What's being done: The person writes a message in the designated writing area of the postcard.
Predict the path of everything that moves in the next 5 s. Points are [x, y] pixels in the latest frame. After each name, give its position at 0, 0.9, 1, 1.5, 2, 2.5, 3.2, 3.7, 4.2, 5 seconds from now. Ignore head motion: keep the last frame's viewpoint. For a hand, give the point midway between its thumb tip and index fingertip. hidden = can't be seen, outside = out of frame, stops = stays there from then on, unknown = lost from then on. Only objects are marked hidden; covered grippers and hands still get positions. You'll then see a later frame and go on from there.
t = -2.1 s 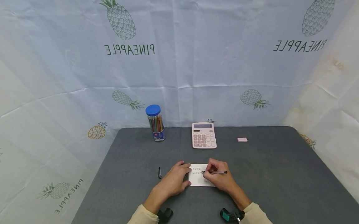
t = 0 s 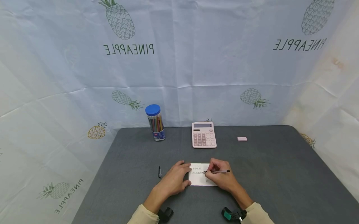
black and clear pen: [217, 172] [217, 172] [218, 171] [218, 171] [220, 170] [215, 172] [206, 175] [207, 175] stops
right hand: [209, 175] [210, 175] [210, 175] [211, 174] [213, 172] [207, 175] [199, 179] stops

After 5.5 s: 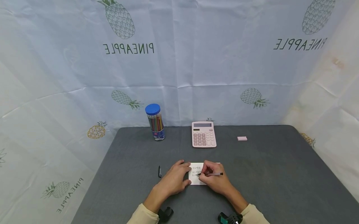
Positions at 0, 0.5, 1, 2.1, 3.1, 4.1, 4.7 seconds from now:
black and clear pen: [210, 174] [212, 174] [211, 174] [216, 170] [215, 174] stops

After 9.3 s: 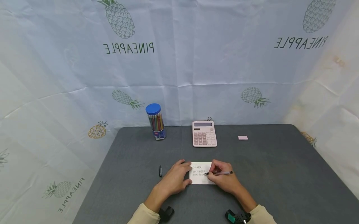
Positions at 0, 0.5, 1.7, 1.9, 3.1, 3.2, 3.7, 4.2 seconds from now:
black and clear pen: [218, 173] [219, 173] [219, 173] [219, 174] [221, 173] [219, 173] [213, 174] [210, 177]
right hand: [211, 177] [211, 176] [211, 177] [211, 177] [212, 176] [210, 177] [205, 178] [202, 180]

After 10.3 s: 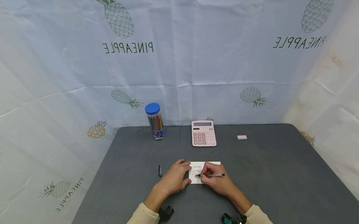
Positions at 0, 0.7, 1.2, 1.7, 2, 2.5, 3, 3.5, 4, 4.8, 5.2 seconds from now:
black and clear pen: [210, 175] [209, 176] [210, 176] [213, 174] [214, 175] [212, 175] [212, 176] [212, 176] [214, 174] [218, 169] [218, 168]
right hand: [202, 178] [202, 179] [202, 179] [205, 177] [205, 178] [204, 179] [204, 180] [205, 180] [205, 177] [209, 170] [210, 169]

